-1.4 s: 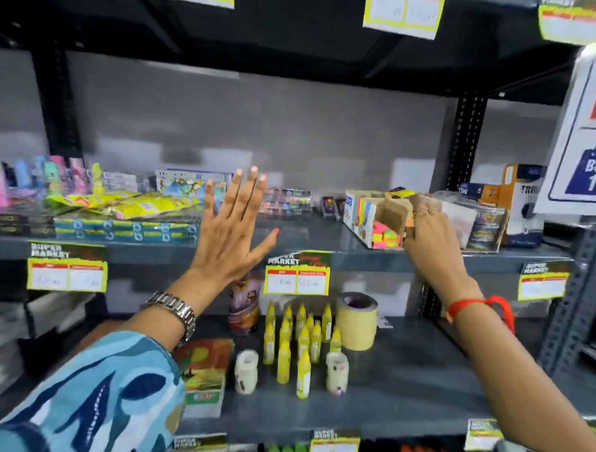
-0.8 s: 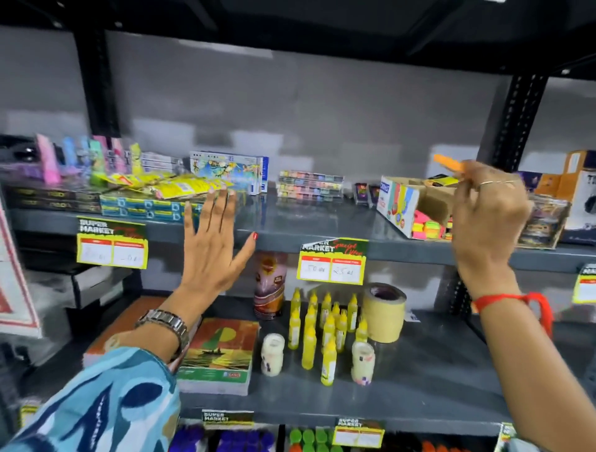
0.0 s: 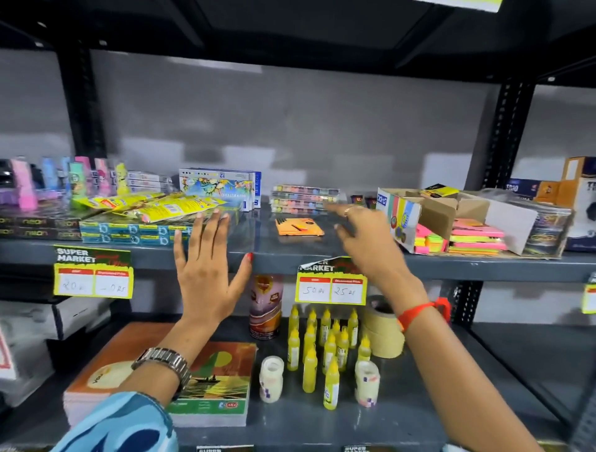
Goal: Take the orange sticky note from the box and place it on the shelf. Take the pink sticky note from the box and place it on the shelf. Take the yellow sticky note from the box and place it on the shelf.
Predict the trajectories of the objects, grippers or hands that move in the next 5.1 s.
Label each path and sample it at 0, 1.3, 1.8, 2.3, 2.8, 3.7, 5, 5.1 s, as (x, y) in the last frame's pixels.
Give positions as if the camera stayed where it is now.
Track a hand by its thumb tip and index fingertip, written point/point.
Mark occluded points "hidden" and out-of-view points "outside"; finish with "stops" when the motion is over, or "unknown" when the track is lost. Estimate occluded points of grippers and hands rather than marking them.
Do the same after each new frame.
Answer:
pink sticky note pad: (475, 228) (349, 234) (356, 237) stops
yellow sticky note pad: hidden (471, 234) (462, 237) (348, 207) (301, 243) stops
pink sticky note pad: hidden hidden hidden (473, 240) (473, 240) (410, 181) (363, 226) (363, 226)
yellow sticky note pad: hidden hidden hidden hidden hidden hidden (484, 216) (461, 185)
right hand: (342, 222)/(326, 202) (372, 231)/(362, 227) (487, 249)/(477, 243) (386, 216)/(372, 199) (367, 251)/(337, 209) (444, 194)/(433, 176) (515, 231)/(515, 224) (495, 216)/(496, 208)

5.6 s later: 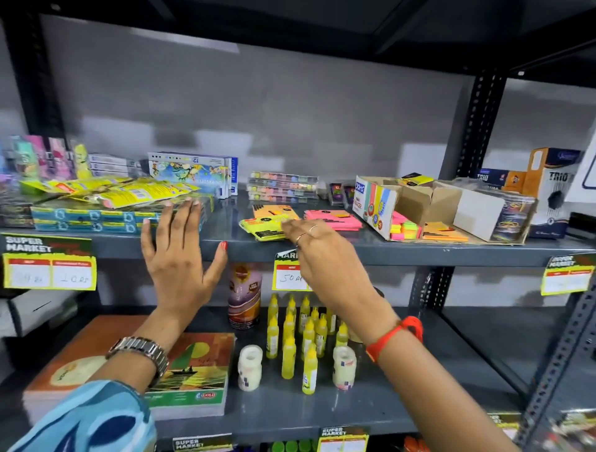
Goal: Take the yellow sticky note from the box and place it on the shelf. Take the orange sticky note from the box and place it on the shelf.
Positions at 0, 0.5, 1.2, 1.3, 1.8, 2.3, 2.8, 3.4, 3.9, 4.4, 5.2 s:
orange sticky note pad: (276, 212) (276, 212) (276, 212) (276, 212) (276, 212) (276, 212) (276, 212) (276, 212) (276, 212) (271, 218) (405, 163)
yellow sticky note pad: (270, 234) (270, 234) (270, 234) (270, 234) (270, 224) (259, 226) (419, 168) (433, 230) (451, 235) stops
yellow sticky note pad: (266, 224) (266, 225) (266, 225) (266, 225) (270, 221) (259, 224) (416, 163) (434, 223) (449, 227) stops
orange sticky note pad: (443, 232) (437, 231) (287, 182) (275, 201) (269, 207) (269, 207) (269, 207) (269, 207) (269, 207) (262, 207) (403, 158)
right hand: (307, 247)/(284, 218) (455, 259)/(444, 244) (313, 186)/(305, 185) (296, 188)/(292, 188) (240, 220)/(283, 220) (244, 231)/(281, 222) (400, 170)/(427, 161) (433, 210)/(448, 229) (386, 174)/(384, 169) (247, 212)/(277, 199) (395, 164)/(429, 169)

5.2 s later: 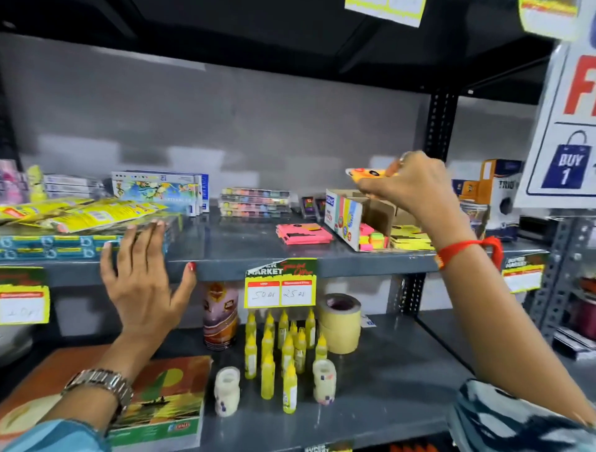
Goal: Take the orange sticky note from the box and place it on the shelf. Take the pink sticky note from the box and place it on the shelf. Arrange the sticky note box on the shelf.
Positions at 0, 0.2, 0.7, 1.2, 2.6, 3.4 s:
orange sticky note pad: (367, 177) (396, 195) (405, 215) (416, 236) stops
pink sticky note pad: (304, 238) (304, 238) (304, 238) (286, 231) (412, 225) (412, 225)
pink sticky note pad: (302, 230) (302, 230) (302, 230) (286, 225) (405, 216) (413, 218)
orange sticky note pad: (366, 172) (394, 191) (403, 210) (412, 229) stops
left hand: (188, 253)/(154, 221) (187, 252)/(153, 221) (185, 254)/(152, 222) (185, 256)/(154, 223) (353, 224)/(333, 181) (360, 238)/(351, 214)
right hand: (358, 178)/(390, 182) (400, 196)/(427, 211) (398, 207)/(407, 229) (272, 232)/(300, 219) (410, 200)/(404, 216) (429, 244)/(442, 225)

